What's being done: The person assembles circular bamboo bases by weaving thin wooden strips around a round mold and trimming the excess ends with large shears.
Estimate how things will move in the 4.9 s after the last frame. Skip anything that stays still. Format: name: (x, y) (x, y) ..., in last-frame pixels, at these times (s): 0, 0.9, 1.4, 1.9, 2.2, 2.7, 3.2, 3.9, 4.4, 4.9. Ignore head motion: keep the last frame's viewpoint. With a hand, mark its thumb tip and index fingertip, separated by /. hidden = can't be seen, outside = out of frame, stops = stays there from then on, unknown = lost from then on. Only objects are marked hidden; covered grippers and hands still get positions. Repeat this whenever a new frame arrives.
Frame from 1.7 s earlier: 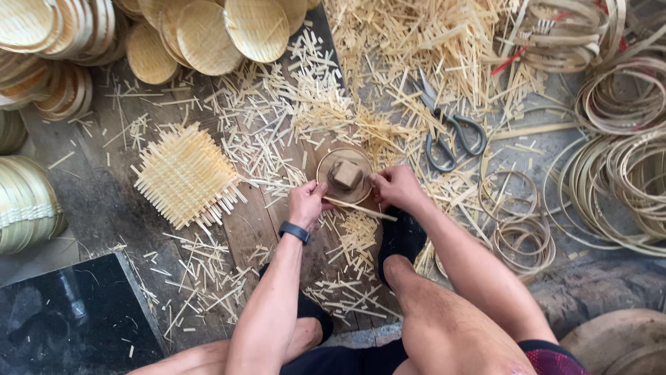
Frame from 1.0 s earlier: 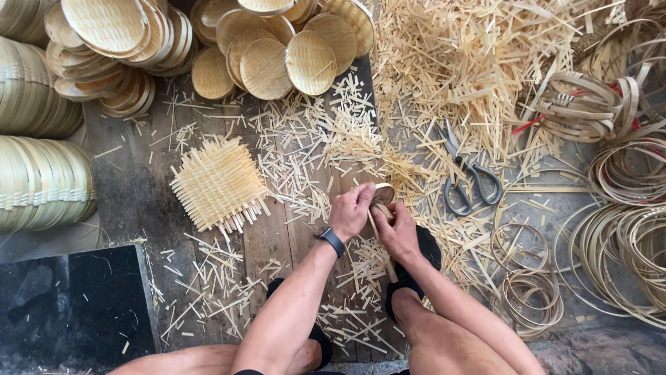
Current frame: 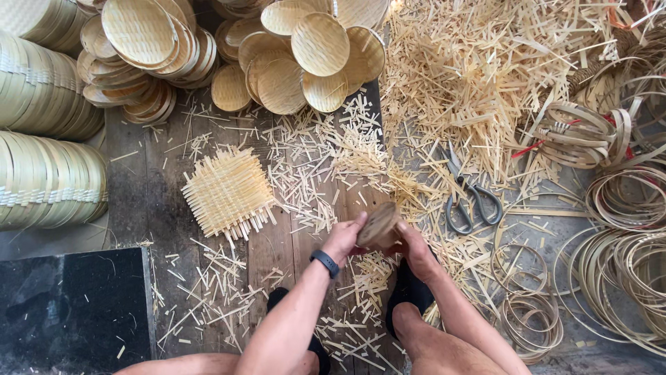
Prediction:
round wooden mold with square handle: (379, 226) (362, 218) (360, 219) (365, 218) hidden hidden hidden hidden hidden hidden
woven bamboo mat: (227, 192) (221, 183) (236, 188) (213, 169) (359, 218) (366, 219) (362, 208) (366, 255) stops
thin bamboo ring: hidden hidden hidden hidden hidden hidden hidden (431, 273) (384, 299) (357, 212)
left hand: (361, 213)/(367, 222) (239, 207)/(237, 199) (231, 220)/(218, 215) (186, 194)/(183, 194) (329, 217)/(322, 207) (340, 219)/(332, 213) (338, 213)/(319, 200) (413, 237)/(421, 237) (323, 189)/(359, 245) (298, 187)/(319, 208)
right hand: (403, 225)/(385, 226) (387, 222)/(383, 230) (383, 223)/(379, 230) (392, 221)/(386, 223) (395, 215)/(391, 211) (388, 218)/(393, 209) (471, 211)/(476, 205) (454, 245)/(454, 236) (354, 251)/(359, 237) (380, 192)/(379, 185)

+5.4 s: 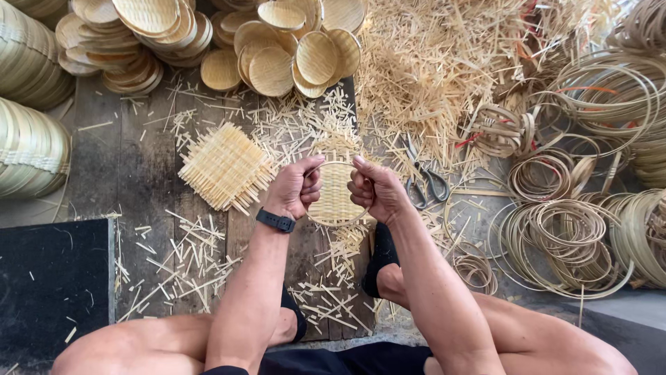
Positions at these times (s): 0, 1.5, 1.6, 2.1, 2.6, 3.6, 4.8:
large metal shears: (420, 173) (420, 173) (420, 173) (420, 173) (420, 173) (420, 173) (414, 195)
woven bamboo mat: (336, 191) (341, 197) (340, 196) (341, 198) (340, 196) (341, 196) (342, 170)
thin bamboo ring: (336, 193) (341, 199) (340, 199) (340, 201) (338, 199) (341, 198) (342, 172)
left hand: (319, 157)/(311, 170) (318, 201)/(315, 197) (318, 200)/(313, 196) (320, 189)/(316, 187) (329, 177)/(327, 173) (340, 168)/(340, 176) (347, 189)/(351, 167)
right hand: (360, 157)/(364, 182) (362, 190)/(365, 189) (363, 190)/(365, 189) (360, 194)/(364, 193) (362, 192)/(359, 211) (358, 179)/(360, 184) (410, 212)/(413, 208)

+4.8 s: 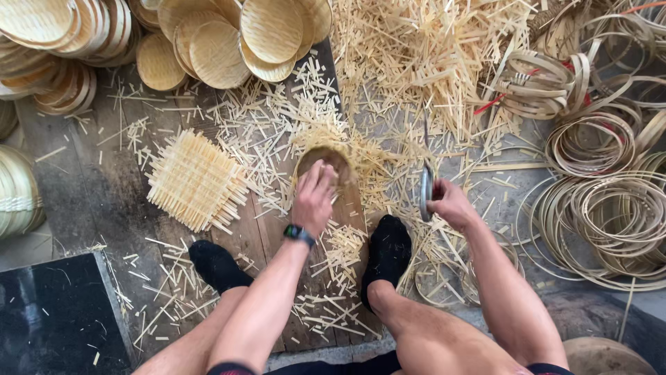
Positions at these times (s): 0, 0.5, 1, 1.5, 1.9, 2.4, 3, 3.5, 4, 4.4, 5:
round wooden mold with square handle: (325, 173) (327, 186) (327, 189) (327, 188) (322, 188) (323, 192) (327, 195) (329, 197) (327, 196) (325, 195) (326, 201)
large metal shears: (427, 177) (378, 201) (384, 191) (395, 178) (384, 183) (383, 184) (373, 187) (383, 182) (388, 188) (379, 187) (388, 185)
woven bamboo mat: (324, 170) (327, 182) (327, 186) (328, 186) (323, 186) (324, 190) (328, 195) (330, 196) stops
thin bamboo ring: (324, 174) (328, 187) (327, 190) (328, 188) (323, 189) (324, 192) (328, 197) stops
left hand: (334, 190)/(331, 169) (342, 196)/(321, 180) (341, 200)/(321, 184) (330, 203)/(322, 180) (327, 204)/(324, 178) (327, 203)/(316, 180) (337, 204)/(337, 183) (334, 208)/(327, 184) (331, 208)/(325, 183) (333, 206)/(331, 181) (324, 215)/(333, 191)
right hand: (420, 205)/(426, 194) (378, 218)/(404, 209) (407, 192)/(414, 191) (412, 187)/(426, 183) (408, 185)/(415, 182) (399, 189)/(414, 180) (391, 194)/(404, 182) (394, 199)/(412, 174) (402, 193)/(414, 189) (393, 194)/(409, 188) (409, 190)/(421, 189)

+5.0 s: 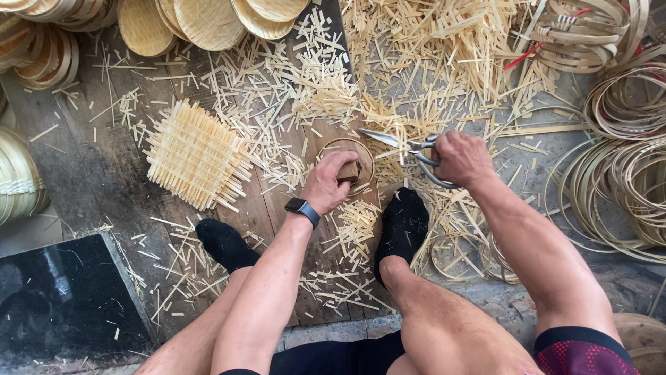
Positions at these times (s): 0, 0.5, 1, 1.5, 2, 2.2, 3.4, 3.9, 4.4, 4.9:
round wooden mold with square handle: (347, 167) (349, 169) (361, 176) (358, 171) (360, 176) (367, 174) (350, 173) (346, 171) hidden hidden
large metal shears: (412, 149) (409, 146) (444, 125) stops
woven bamboo mat: (346, 166) (348, 165) (359, 176) (357, 174) (358, 177) (366, 163) outside stops
woven bamboo mat: (197, 155) (197, 155) (197, 155) (197, 155) (197, 155) (197, 155) (197, 155) (191, 154) (339, 169) (342, 169)
thin bamboo ring: (346, 166) (348, 165) (359, 175) (357, 173) (358, 177) (366, 163) outside stops
left hand: (344, 182)/(354, 156) (342, 184)/(358, 161) (341, 164)/(336, 156) (333, 165)/(334, 166) (336, 175)/(339, 174) (351, 174)/(347, 164) (330, 168)/(323, 164) (221, 171)/(213, 164) (339, 212)/(342, 198) (318, 175)/(313, 168)
right hand: (434, 154)/(448, 152) (425, 157)/(443, 154) (378, 162)/(381, 157) (380, 168)/(384, 176) (379, 173)/(383, 178) (367, 179)/(381, 173) (365, 168)/(363, 171) (375, 172)/(369, 177) (379, 162)/(373, 163) (370, 170)/(373, 165)

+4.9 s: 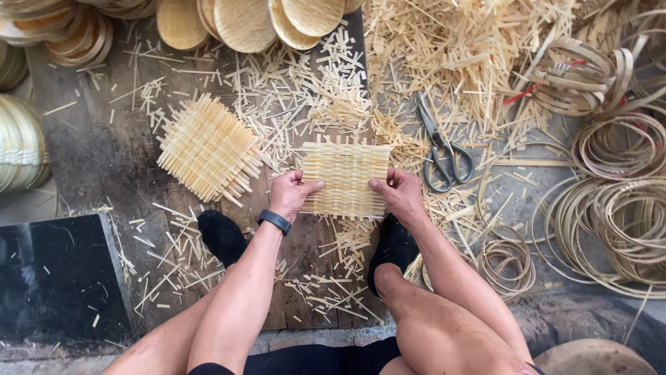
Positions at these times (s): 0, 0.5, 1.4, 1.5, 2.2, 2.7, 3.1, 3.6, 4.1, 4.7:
thin bamboo ring: hidden hidden (422, 212) (411, 235) (374, 250) (367, 206) (342, 209) (346, 175) (351, 179) (352, 179)
left hand: (321, 184)/(315, 176) (313, 178)/(301, 164) (390, 178)/(406, 176) (386, 182)/(403, 182) (329, 157)/(343, 202) (325, 162)/(335, 178) (323, 162)/(314, 173) (320, 166)/(318, 160) (325, 171)/(322, 166) (326, 172)/(323, 167)
right hand: (371, 183)/(373, 179) (496, 210)/(502, 207) (424, 206)/(444, 180) (411, 203)/(414, 182) (361, 213)/(349, 205) (395, 161)/(390, 186) (354, 162)/(378, 193) (378, 167)/(383, 161) (380, 173)/(383, 168) (377, 173)/(383, 166)

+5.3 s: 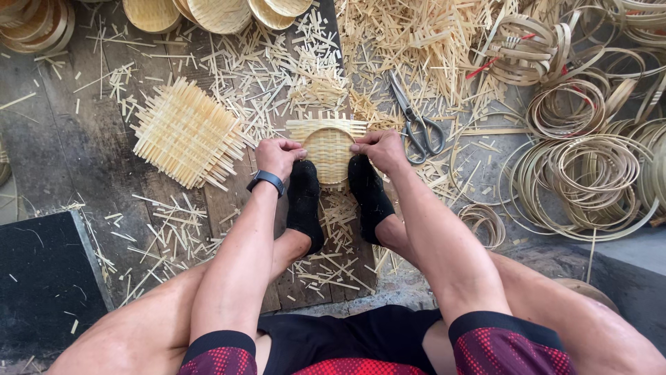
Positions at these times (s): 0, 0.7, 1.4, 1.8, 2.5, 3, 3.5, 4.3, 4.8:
round wooden mold with square handle: hidden hidden hidden (328, 147) (324, 127) (328, 136) (331, 138) (332, 140) (327, 137)
large metal shears: (413, 119) (413, 119) (413, 119) (413, 119) (414, 150) (381, 140) (387, 129) (388, 129) (392, 124)
woven bamboo mat: (329, 152) (334, 148) (333, 147) (334, 143) (330, 117) (331, 126) (334, 129) (337, 132) (332, 129)
thin bamboo ring: (329, 155) (332, 151) (330, 150) (328, 148) (324, 129) (327, 136) (330, 137) (332, 139) (327, 138)
left hand: (304, 152)/(299, 146) (332, 119)/(333, 121) (338, 134)/(333, 118) (336, 167)/(342, 162) (338, 138)/(323, 114) (345, 145)/(327, 124) (342, 152)/(333, 127) (337, 152)/(330, 132) (341, 151)/(332, 133)
right hand: (352, 149)/(357, 143) (328, 174)/(329, 180) (397, 96)/(400, 117) (445, 141)/(449, 140) (402, 169)/(418, 170) (391, 156)/(401, 150) (395, 141)/(409, 135) (400, 141)/(413, 142) (408, 137)/(415, 137)

